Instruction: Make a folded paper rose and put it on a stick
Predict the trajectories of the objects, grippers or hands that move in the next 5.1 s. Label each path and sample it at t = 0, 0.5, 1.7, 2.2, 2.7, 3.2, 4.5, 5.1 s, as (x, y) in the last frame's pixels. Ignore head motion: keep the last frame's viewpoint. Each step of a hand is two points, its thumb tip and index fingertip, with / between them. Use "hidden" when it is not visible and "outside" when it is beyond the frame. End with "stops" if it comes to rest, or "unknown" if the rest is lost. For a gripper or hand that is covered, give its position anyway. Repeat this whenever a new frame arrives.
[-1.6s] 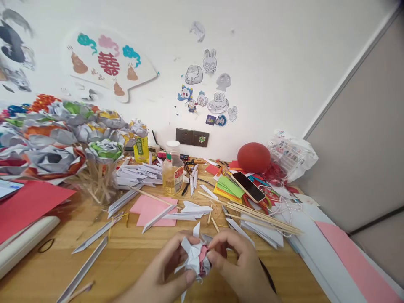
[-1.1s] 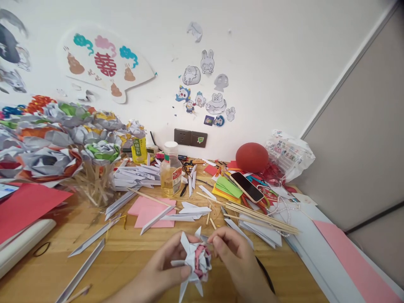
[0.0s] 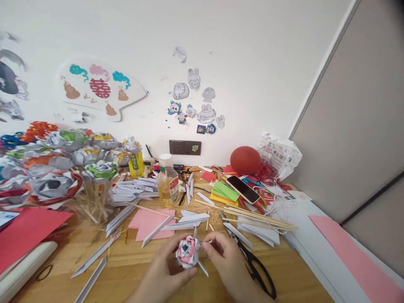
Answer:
pink and white folded paper rose: (187, 252) (186, 255) (196, 266) (193, 266) (195, 285) (194, 292) (193, 270) (185, 265)
left hand: (195, 269)/(193, 238) (194, 265)/(193, 243) (189, 247)/(191, 247) (188, 247)/(189, 241) (200, 261)/(198, 265) (202, 265)/(191, 270) (190, 242)/(200, 260) (186, 243)/(194, 247)
right hand: (204, 244)/(203, 250) (203, 247)/(201, 251) (202, 248)/(199, 245) (203, 250)/(201, 248) (197, 261)/(199, 260) (197, 272)/(199, 262) (204, 250)/(202, 257) (202, 268)/(187, 252)

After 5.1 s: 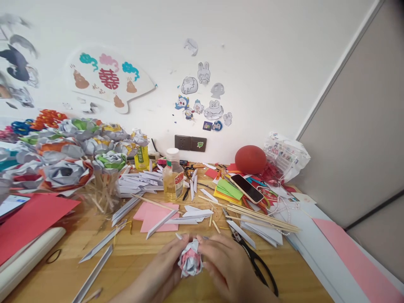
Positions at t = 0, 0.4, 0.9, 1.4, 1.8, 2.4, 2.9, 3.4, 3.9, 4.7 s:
pink and white folded paper rose: (191, 258) (191, 256) (197, 264) (202, 272) (198, 285) (196, 286) (197, 250) (190, 236) (191, 234) (191, 241)
left hand: (192, 237)/(198, 241) (190, 235)/(198, 241) (193, 236)/(199, 252) (202, 255)/(201, 253) (204, 258)/(194, 261) (200, 262)/(191, 263) (193, 255)/(195, 232) (187, 235)/(192, 225) (191, 242)/(187, 215) (194, 240)/(183, 217)
right hand: (207, 262)/(193, 246) (206, 259)/(198, 238) (205, 241)/(207, 239) (202, 250)/(207, 248) (197, 263)/(201, 256) (199, 265)/(198, 261) (206, 236)/(210, 238) (206, 245)/(207, 251) (205, 243)/(202, 239) (207, 249)/(201, 246)

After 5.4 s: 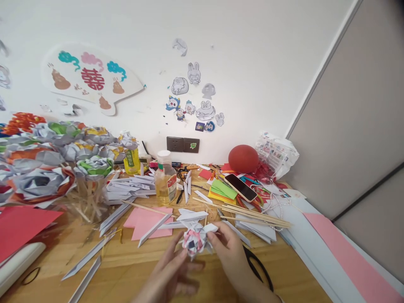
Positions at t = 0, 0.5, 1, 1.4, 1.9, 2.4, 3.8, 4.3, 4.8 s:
pink and white folded paper rose: (195, 240) (191, 293) (193, 302) outside (193, 301) (195, 255) (183, 257) (189, 251) (195, 263)
left hand: (186, 243)/(183, 233) (198, 266)/(190, 267) (196, 273)/(184, 274) (196, 277)/(189, 282) (189, 277)/(186, 284) (199, 281)/(196, 235) (190, 263)/(189, 238) (193, 268)/(187, 236) (189, 248)/(191, 261)
right hand: (208, 233)/(205, 232) (193, 274)/(196, 267) (193, 280)/(196, 271) (196, 278)/(196, 278) (197, 273)/(189, 278) (202, 240)/(197, 246) (199, 263)/(186, 241) (199, 240)/(198, 240) (198, 245)/(198, 246)

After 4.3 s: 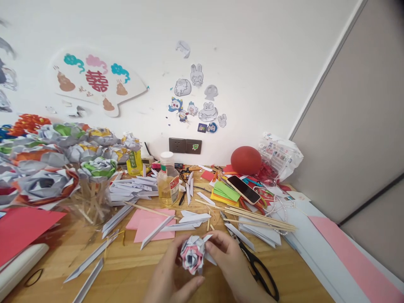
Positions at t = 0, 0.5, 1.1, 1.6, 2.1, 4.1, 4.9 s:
pink and white folded paper rose: (193, 254) (199, 267) (198, 294) (198, 302) (199, 267) (186, 271) (196, 279)
left hand: (196, 271)/(191, 238) (193, 251)/(194, 264) (202, 266)/(193, 267) (197, 273)/(189, 277) (195, 245)/(208, 265) (186, 254)/(193, 255) (197, 261)/(197, 267)
right hand: (203, 243)/(201, 243) (202, 248)/(201, 249) (193, 270)/(201, 266) (197, 277)/(201, 275) (206, 245)/(207, 248) (202, 257)/(196, 245) (199, 262)/(201, 260)

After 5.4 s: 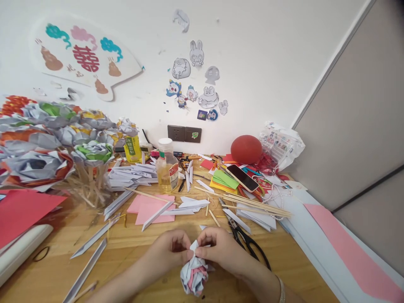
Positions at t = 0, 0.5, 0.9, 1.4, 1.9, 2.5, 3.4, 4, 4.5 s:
pink and white folded paper rose: (194, 274) (194, 274) (196, 246) (189, 249) (185, 253) (189, 258) (194, 275) (195, 273) (197, 270)
left hand: (201, 252)/(189, 254) (193, 253)/(188, 261) (194, 230)/(197, 240) (193, 233)/(195, 243) (189, 229)/(194, 231) (193, 229)/(198, 233) (201, 252)/(194, 254) (201, 251)/(194, 253) (193, 251)/(191, 268)
right hand: (194, 255)/(198, 250) (193, 251)/(195, 254) (204, 228)/(203, 234) (198, 240)/(187, 239) (197, 262)/(185, 242) (198, 245)/(201, 246) (193, 259)/(202, 249) (199, 255)/(201, 248) (195, 248)/(198, 256)

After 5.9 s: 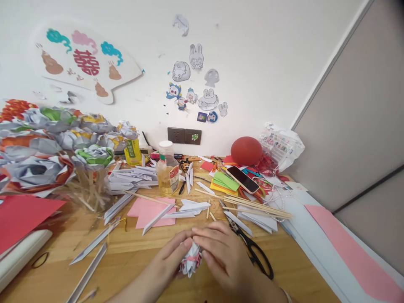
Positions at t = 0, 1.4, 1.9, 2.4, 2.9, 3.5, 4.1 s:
pink and white folded paper rose: (190, 259) (202, 265) (199, 269) (198, 249) (196, 253) (190, 262) (192, 242)
left hand: (195, 239)/(200, 236) (201, 253)/(197, 252) (198, 248)/(194, 260) (199, 240)/(203, 243) (195, 238)/(202, 249) (194, 241)/(203, 241) (197, 261)/(197, 222)
right hand: (208, 252)/(193, 241) (200, 251)/(203, 246) (199, 250)/(201, 254) (203, 236)/(203, 240) (211, 251)/(195, 254) (204, 260)/(188, 251) (200, 235)/(197, 230)

